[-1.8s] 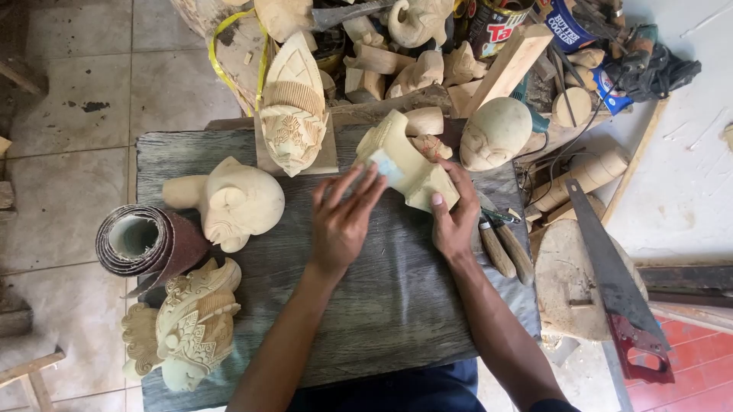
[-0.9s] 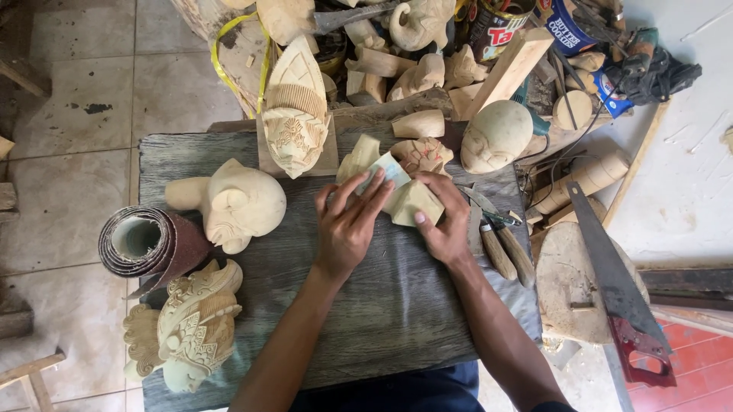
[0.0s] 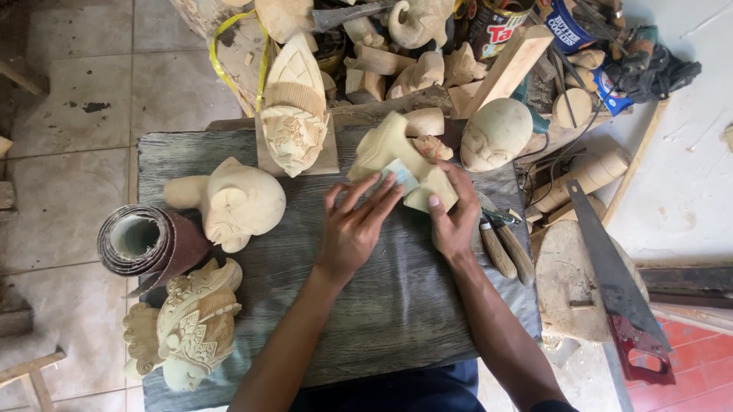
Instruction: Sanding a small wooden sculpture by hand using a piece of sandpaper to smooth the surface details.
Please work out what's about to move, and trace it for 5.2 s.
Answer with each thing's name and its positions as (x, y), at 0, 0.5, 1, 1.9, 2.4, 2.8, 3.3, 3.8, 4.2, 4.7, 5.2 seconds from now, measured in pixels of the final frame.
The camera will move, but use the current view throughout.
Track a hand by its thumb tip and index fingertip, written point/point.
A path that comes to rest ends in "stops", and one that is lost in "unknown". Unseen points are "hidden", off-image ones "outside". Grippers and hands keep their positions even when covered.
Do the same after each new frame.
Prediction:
pale wooden torso carving: (404, 164) (393, 182) (404, 163) (400, 167) (395, 177) (405, 163) (399, 174) stops
small light blue sandpaper piece: (400, 177) (392, 171) (398, 176) (393, 173) (394, 172) (393, 172) (386, 168) (398, 176) (392, 170) (374, 161) (383, 167)
left hand: (390, 199)/(403, 188) (384, 195)/(397, 184) (388, 196)/(402, 186) (382, 194)/(397, 184) (385, 197)/(401, 185) (383, 196)/(397, 184) (379, 193)/(392, 182) (391, 201)/(404, 188) (381, 196)/(391, 184) (366, 187)/(376, 176) (381, 195)/(390, 183)
right hand: (429, 196)/(434, 162) (414, 207)/(417, 175) (431, 196)/(435, 162) (427, 198)/(429, 165) (421, 200)/(422, 169) (433, 196)/(436, 164) (423, 201)/(424, 167) (431, 199)/(432, 164) (416, 207)/(420, 174) (423, 198)/(426, 166) (422, 202)/(424, 168)

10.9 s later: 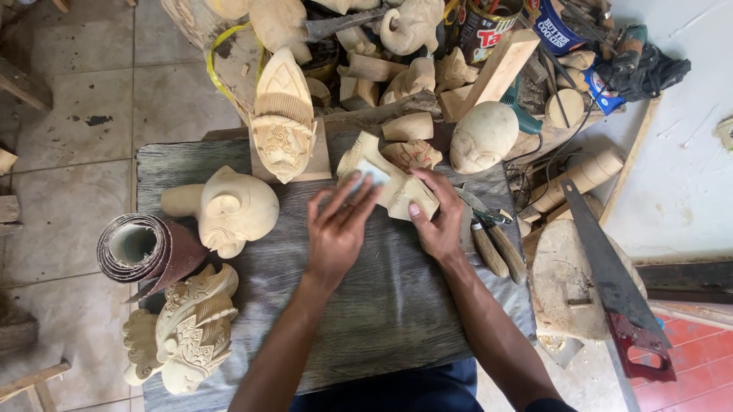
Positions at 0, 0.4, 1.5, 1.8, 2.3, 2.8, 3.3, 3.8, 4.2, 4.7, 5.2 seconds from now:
pale wooden torso carving: (388, 179) (387, 183) (381, 187) (378, 185) (375, 186) (381, 188) (382, 186) stops
small light blue sandpaper piece: (371, 175) (388, 177) (374, 169) (364, 167) (368, 178) (377, 180) (379, 180) (362, 172) (371, 176) (373, 177) (378, 178)
right hand: (410, 202)/(413, 172) (401, 211)/(409, 178) (391, 216)/(408, 172) (393, 216)/(405, 169) (381, 222)/(401, 186) (392, 221)/(415, 186) (396, 219)/(416, 183) (393, 221)/(415, 183) (395, 217)/(417, 181) (397, 218)/(417, 183) (406, 216)/(419, 183)

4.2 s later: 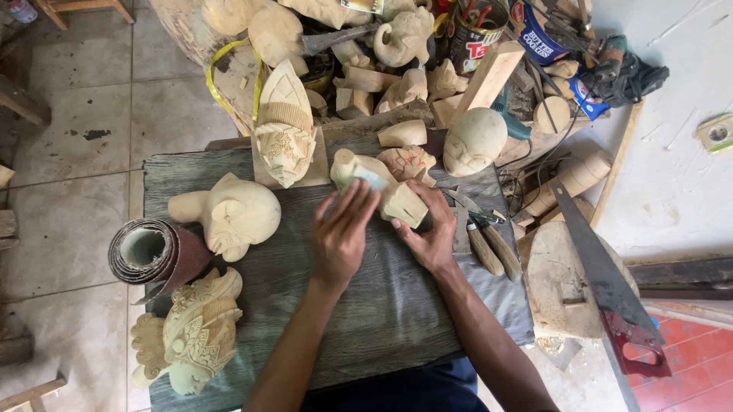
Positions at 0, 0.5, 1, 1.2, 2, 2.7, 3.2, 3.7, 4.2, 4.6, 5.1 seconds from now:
small light blue sandpaper piece: (369, 180) (371, 181) (376, 182) (368, 179) (366, 181) (383, 189) (365, 176) (385, 189) (373, 182) (384, 187) (373, 180)
left hand: (368, 206)/(377, 194) (366, 208)/(376, 194) (373, 210)/(385, 199) (367, 207)/(377, 194) (368, 205)/(378, 193) (380, 216)/(392, 207) (364, 203)/(374, 191) (381, 215)/(397, 204) (372, 209)/(384, 198) (380, 213)/(394, 201) (368, 206)/(379, 192)
right hand: (392, 219)/(412, 185) (395, 220)/(413, 186) (403, 218)/(414, 187) (405, 217)/(416, 185) (411, 211)/(420, 180) (417, 204)/(421, 176) stops

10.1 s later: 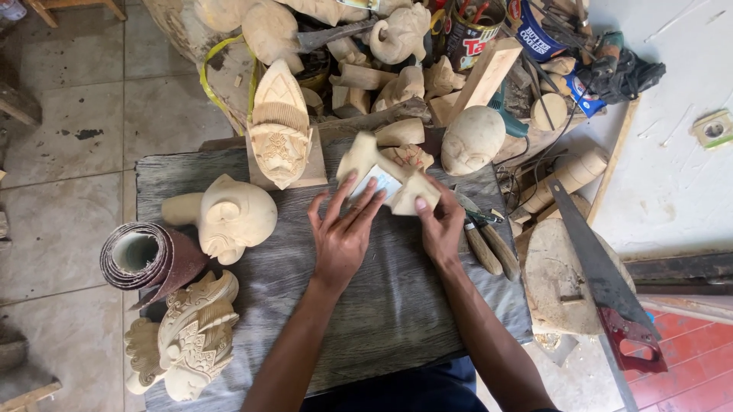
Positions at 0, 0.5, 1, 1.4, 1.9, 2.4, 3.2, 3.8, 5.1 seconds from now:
pale wooden torso carving: (388, 175) (388, 174) (375, 195) (391, 172) (380, 188) (380, 188) (386, 179) (377, 191) (390, 172)
right hand: (416, 200)/(420, 174) (415, 199)/(420, 174) (401, 208)/(405, 180) (419, 197)/(421, 173) (406, 206)/(412, 180) (408, 208)/(412, 183) (416, 202)/(418, 177) (404, 209)/(409, 182) (423, 197)/(426, 171)

